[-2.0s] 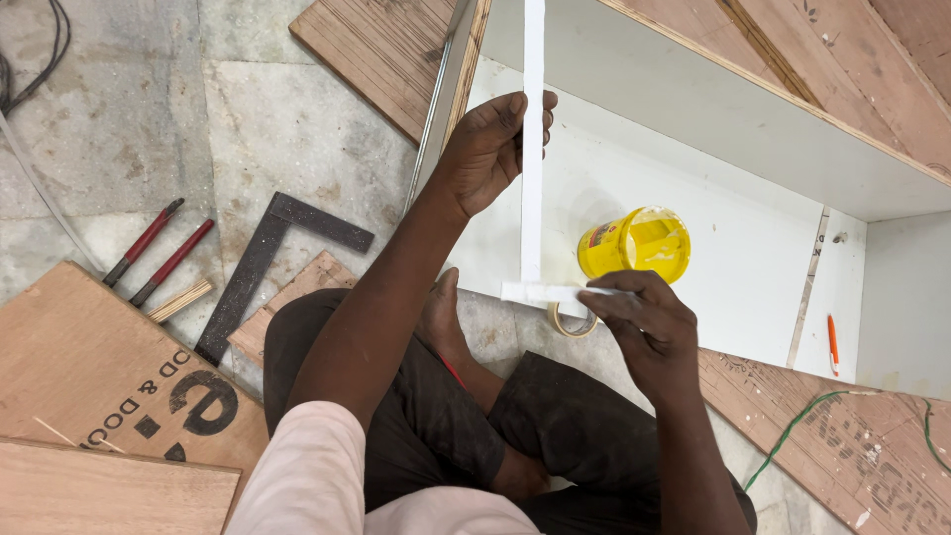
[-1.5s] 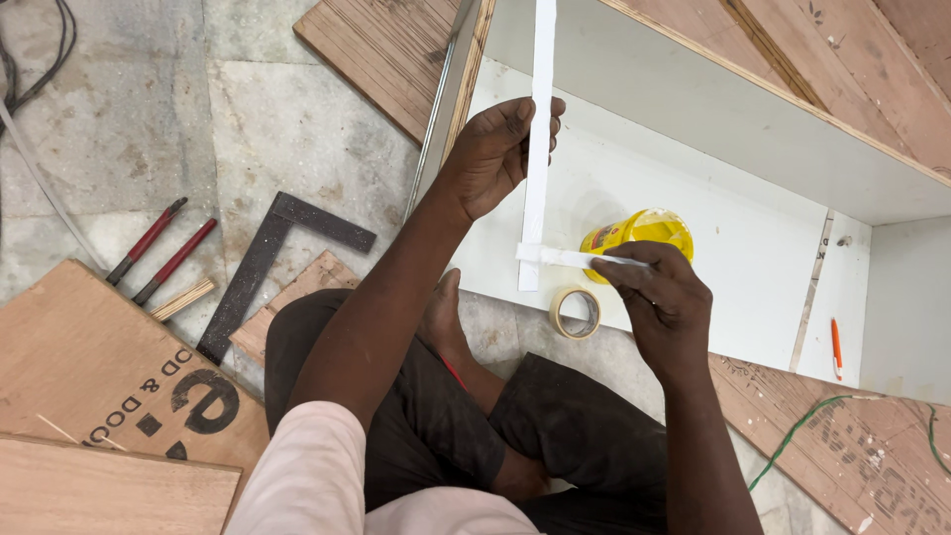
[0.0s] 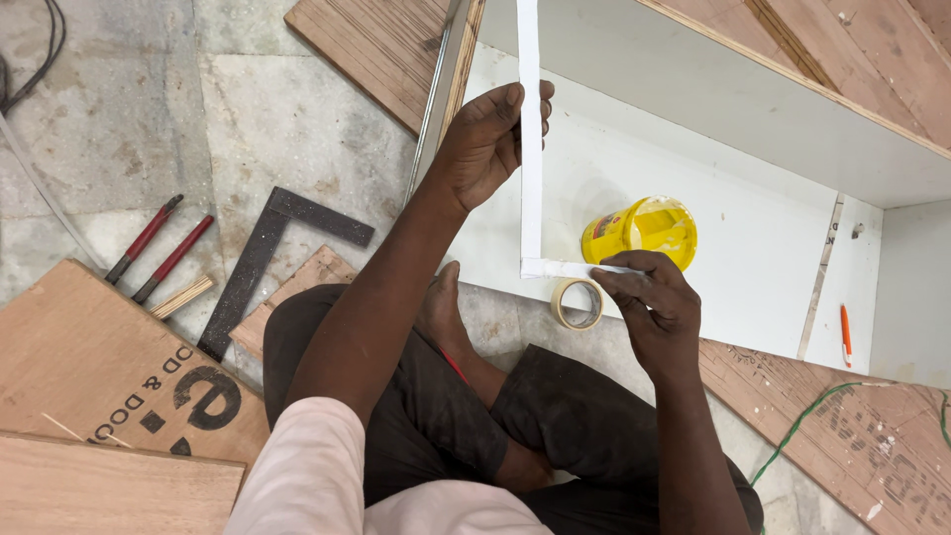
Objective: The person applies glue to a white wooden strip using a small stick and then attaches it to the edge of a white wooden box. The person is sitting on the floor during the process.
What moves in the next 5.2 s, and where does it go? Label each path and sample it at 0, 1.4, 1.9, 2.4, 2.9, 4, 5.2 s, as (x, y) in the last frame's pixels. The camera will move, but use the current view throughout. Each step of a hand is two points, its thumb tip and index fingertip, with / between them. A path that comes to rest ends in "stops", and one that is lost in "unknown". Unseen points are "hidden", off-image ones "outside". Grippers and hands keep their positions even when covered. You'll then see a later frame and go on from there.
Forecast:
long white edging strip: (530, 119) (530, 124) (532, 125) (529, 122) (528, 121) (528, 118) (581, 139)
small flat glue stick: (582, 270) (592, 277) (588, 271) (615, 272) (613, 282) (600, 273) (711, 242)
left hand: (518, 91)/(547, 90) (517, 92)/(547, 92) (520, 95)/(549, 95) (517, 91)/(545, 91) (517, 87)/(542, 86) (517, 92)/(535, 95) (582, 165)/(573, 160)
right hand: (604, 285)/(599, 269) (620, 292)/(617, 277) (615, 285)/(611, 270) (623, 289)/(620, 275) (627, 300)/(625, 288) (614, 293)/(613, 280) (680, 244)/(688, 236)

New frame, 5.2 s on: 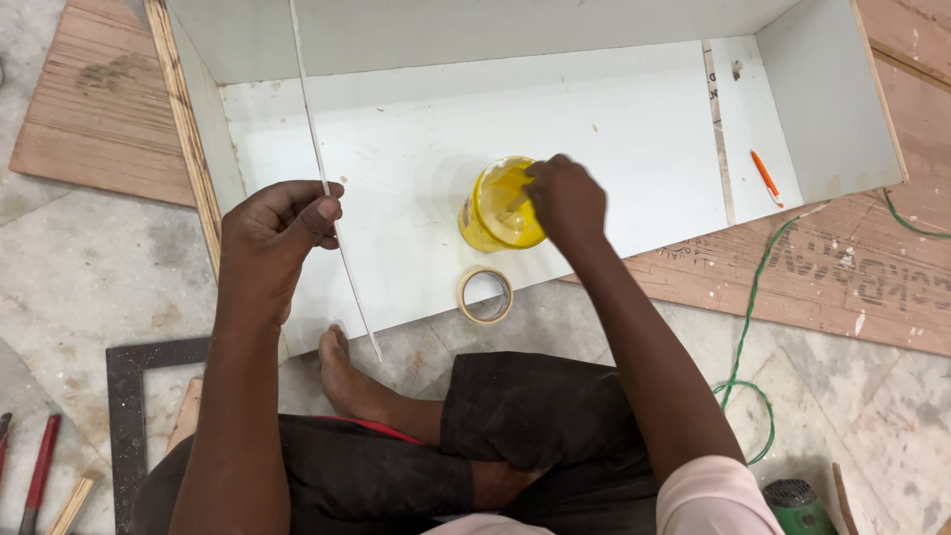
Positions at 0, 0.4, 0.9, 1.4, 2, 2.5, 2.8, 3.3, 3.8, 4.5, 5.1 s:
long white edging strip: (321, 171) (330, 167) (329, 168) (161, 199) (192, 185) (194, 187) (195, 185) (199, 192) (207, 207) (210, 201) (203, 200)
small flat glue stick: (520, 198) (555, 176) stops
yellow glue tub: (502, 207) (502, 207) (522, 201) (561, 186) stops
left hand: (334, 200)/(334, 191) (343, 205)/(339, 194) (344, 224)/(331, 223) (200, 233)/(159, 242) (208, 211)/(175, 224) (210, 211)/(178, 224) (209, 208)/(174, 222) (216, 214)/(184, 227) (223, 222)/(188, 230) (222, 219)/(190, 220) (225, 214)/(189, 224)
right hand: (527, 187)/(531, 174) (512, 258)/(559, 152) (521, 231)/(585, 151) (347, 106)/(350, 77) (120, 75)/(170, 46) (134, 76)/(168, 48) (139, 77)/(168, 46) (143, 75)/(168, 46) (152, 74)/(169, 52) (155, 70)/(186, 67) (178, 61)/(188, 48)

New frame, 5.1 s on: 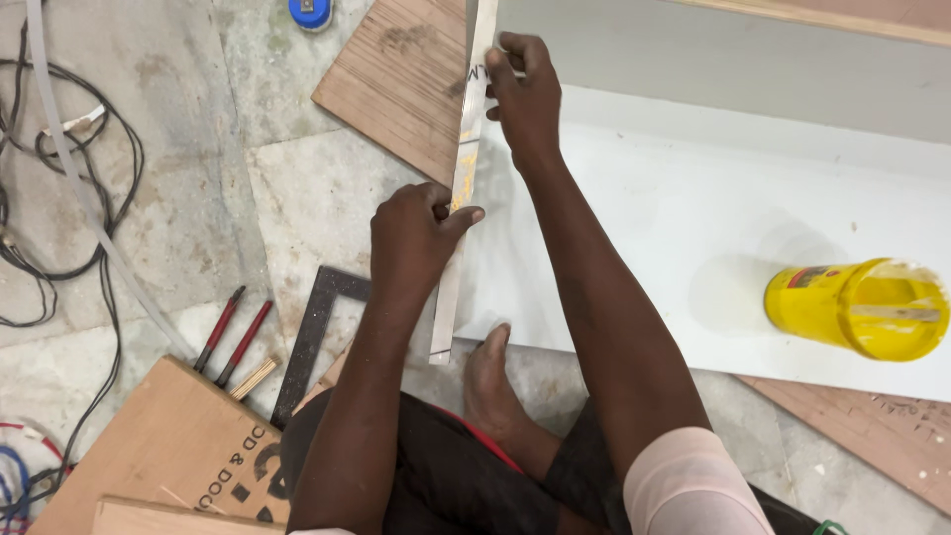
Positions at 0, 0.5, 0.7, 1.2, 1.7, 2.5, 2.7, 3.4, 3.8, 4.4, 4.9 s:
left hand: (478, 210)/(447, 208) (492, 82)/(484, 18) (494, 72)/(487, 2) (491, 74)/outside (482, 80)/outside (487, 89)/outside (488, 90)/outside (475, 86)/outside (473, 80)/(477, 4) (465, 201)/(447, 172) (455, 246)/(447, 219)
right hand: (492, 58)/(502, 44) (493, 62)/(513, 8) (502, 64)/outside (500, 63)/(512, 3) (500, 56)/outside (504, 54)/outside (519, 67)/outside (510, 139)/(497, 75) (504, 178)/(485, 120) (482, 246)/(484, 200) (468, 267)/(475, 215)

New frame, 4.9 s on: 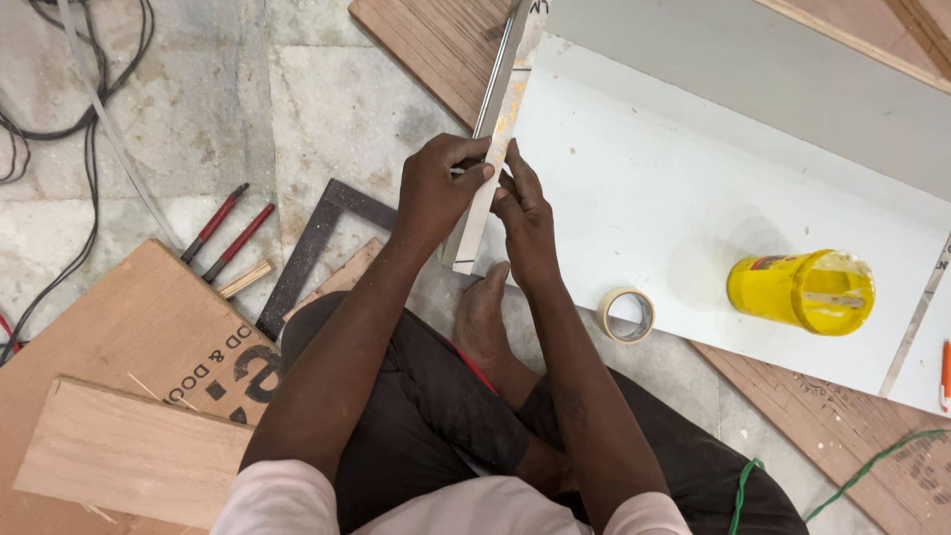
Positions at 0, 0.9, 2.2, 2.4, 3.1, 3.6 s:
long white edging strip: (508, 113) (512, 138) (509, 149) (510, 143) stops
left hand: (491, 168)/(487, 142) (498, 188)/(490, 152) (487, 214)/(484, 184) stops
right hand: (497, 191)/(511, 145) (503, 261)/(501, 215) (492, 270)/(491, 240) (492, 268)/(488, 238) (505, 248)/(495, 209) (498, 267)/(490, 232)

